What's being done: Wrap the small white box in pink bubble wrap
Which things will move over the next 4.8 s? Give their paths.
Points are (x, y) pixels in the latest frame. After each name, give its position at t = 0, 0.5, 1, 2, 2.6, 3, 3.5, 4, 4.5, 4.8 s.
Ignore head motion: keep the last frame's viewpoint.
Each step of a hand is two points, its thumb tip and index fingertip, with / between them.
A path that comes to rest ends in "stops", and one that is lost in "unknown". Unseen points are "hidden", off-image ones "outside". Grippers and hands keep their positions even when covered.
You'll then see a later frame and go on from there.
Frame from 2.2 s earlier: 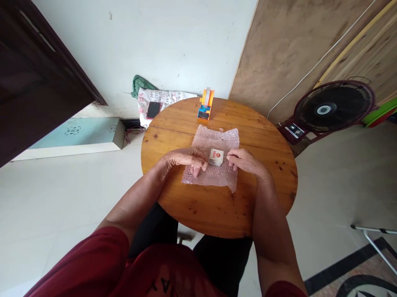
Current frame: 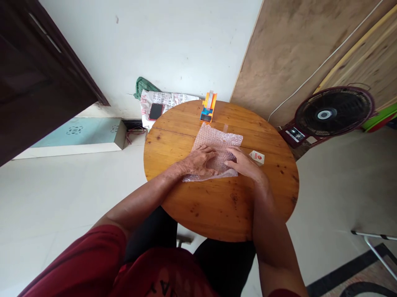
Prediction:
small white box with red logo: (257, 158) (257, 158) (257, 158) (257, 158) (257, 158) (257, 158) (253, 156) (237, 145) (212, 160) (213, 161)
pink bubble wrap sheet: (215, 153) (211, 156) (211, 156) (215, 164) (214, 161) (211, 161) stops
left hand: (216, 174)/(219, 156) (215, 170)/(214, 153) (215, 174)/(215, 156) (212, 162)/(206, 145) (212, 168)/(215, 153) (211, 169)/(216, 155) (210, 169)/(216, 156) (210, 169)/(218, 155) (206, 157)/(217, 142) (208, 152)/(216, 144)
right hand: (226, 161)/(223, 150) (224, 173)/(220, 151) (225, 156)/(222, 150) (222, 155)/(223, 145) (226, 156)/(225, 147) (223, 156)/(221, 146) (246, 159)/(249, 145) (235, 152)/(240, 132) (218, 166)/(212, 145) (219, 166)/(212, 158)

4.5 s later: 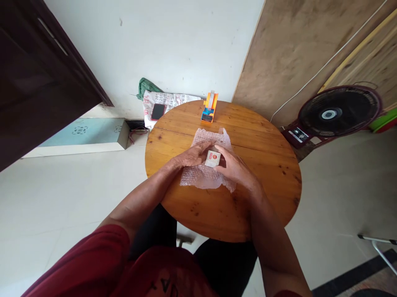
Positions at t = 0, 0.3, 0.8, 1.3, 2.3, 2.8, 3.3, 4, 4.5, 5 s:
pink bubble wrap sheet: (210, 161) (209, 162) (210, 163) (209, 164) (216, 153) (215, 151) (214, 152) (216, 154) (215, 153) (210, 154)
left hand: (207, 156)/(217, 142) (209, 152)/(217, 144) (208, 154)/(218, 147) (203, 152)/(213, 143) (211, 163)/(211, 164) (215, 158)/(212, 158) (216, 158)/(211, 157) (216, 161)/(210, 158) (211, 156)/(209, 156) (197, 156)/(191, 154)
right hand: (218, 166)/(213, 145) (220, 166)/(213, 158) (220, 166)/(214, 160) (219, 168)/(214, 152) (222, 163)/(217, 151) (222, 158)/(220, 153) (223, 156)/(223, 158) (221, 157)/(221, 157) (215, 161)/(213, 162) (215, 161)/(213, 161)

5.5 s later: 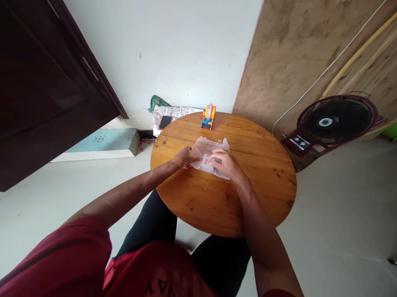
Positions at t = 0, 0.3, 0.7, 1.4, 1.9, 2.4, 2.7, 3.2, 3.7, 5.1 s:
pink bubble wrap sheet: (208, 157) (209, 157) (212, 156) (213, 155) (217, 157) (217, 157) (217, 156) (217, 155) (214, 154) (213, 156)
left hand: (201, 159)/(195, 152) (203, 162)/(200, 162) (203, 157)/(201, 157) (206, 161)/(210, 163) (210, 163)/(210, 165) (210, 163)/(211, 165) (210, 164)/(212, 164) (212, 165)/(213, 165) (212, 166)/(215, 166) (211, 167)/(209, 168)
right hand: (211, 162)/(208, 162) (211, 162)/(208, 162) (211, 162)/(207, 162) (211, 163)/(209, 161) (223, 164)/(225, 160) (221, 166)/(224, 166) (219, 164)/(223, 169) (218, 159)/(222, 161) (214, 156)/(219, 152) (209, 176)/(213, 157)

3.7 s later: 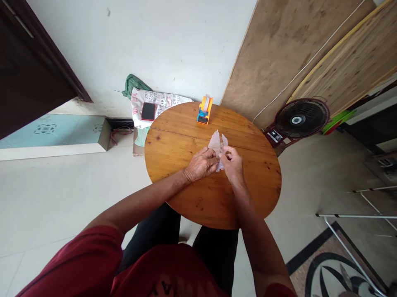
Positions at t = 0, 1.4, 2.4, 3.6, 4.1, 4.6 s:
pink bubble wrap sheet: (218, 151) (219, 154) (218, 160) stops
right hand: (220, 154)/(222, 149) (216, 174)/(218, 155) (225, 155)/(214, 151) (221, 154)/(222, 139) (224, 149)/(227, 144) (217, 149)/(217, 150)

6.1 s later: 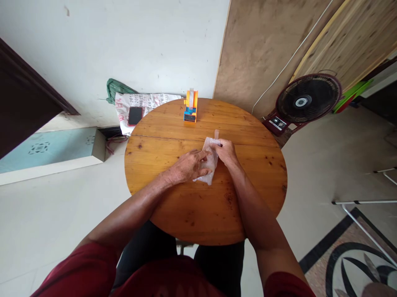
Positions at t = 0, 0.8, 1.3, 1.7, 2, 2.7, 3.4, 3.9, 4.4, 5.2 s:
pink bubble wrap sheet: (209, 161) (209, 160) (207, 157) (206, 162) (204, 169) (202, 173) (202, 177) (202, 178) (205, 158) (205, 161)
left hand: (209, 171)/(211, 156) (209, 170)/(208, 165) (208, 168)/(207, 163) (206, 167)/(199, 154) (204, 167)/(203, 163) (203, 171)/(206, 165) (197, 188)/(204, 164) (192, 180)/(209, 167) (207, 161)/(206, 160) (209, 162)/(213, 157)

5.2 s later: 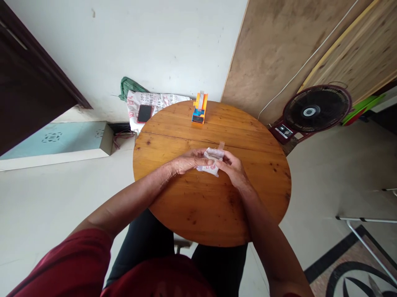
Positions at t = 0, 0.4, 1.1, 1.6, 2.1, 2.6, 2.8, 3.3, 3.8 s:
left hand: (215, 163)/(219, 158) (213, 164)/(219, 158) (212, 164)/(217, 156) (214, 171)/(220, 162) (215, 168)/(217, 162) (214, 161)/(215, 161) (214, 160)/(215, 159) (212, 157)/(215, 156) (211, 155)/(216, 152)
right hand: (214, 162)/(214, 152) (215, 162)/(214, 152) (220, 158)/(219, 153) (225, 156)/(223, 158) (222, 158)/(219, 161) (218, 160)/(213, 161) (218, 161)/(211, 160) (213, 169)/(209, 161) (210, 172)/(218, 147)

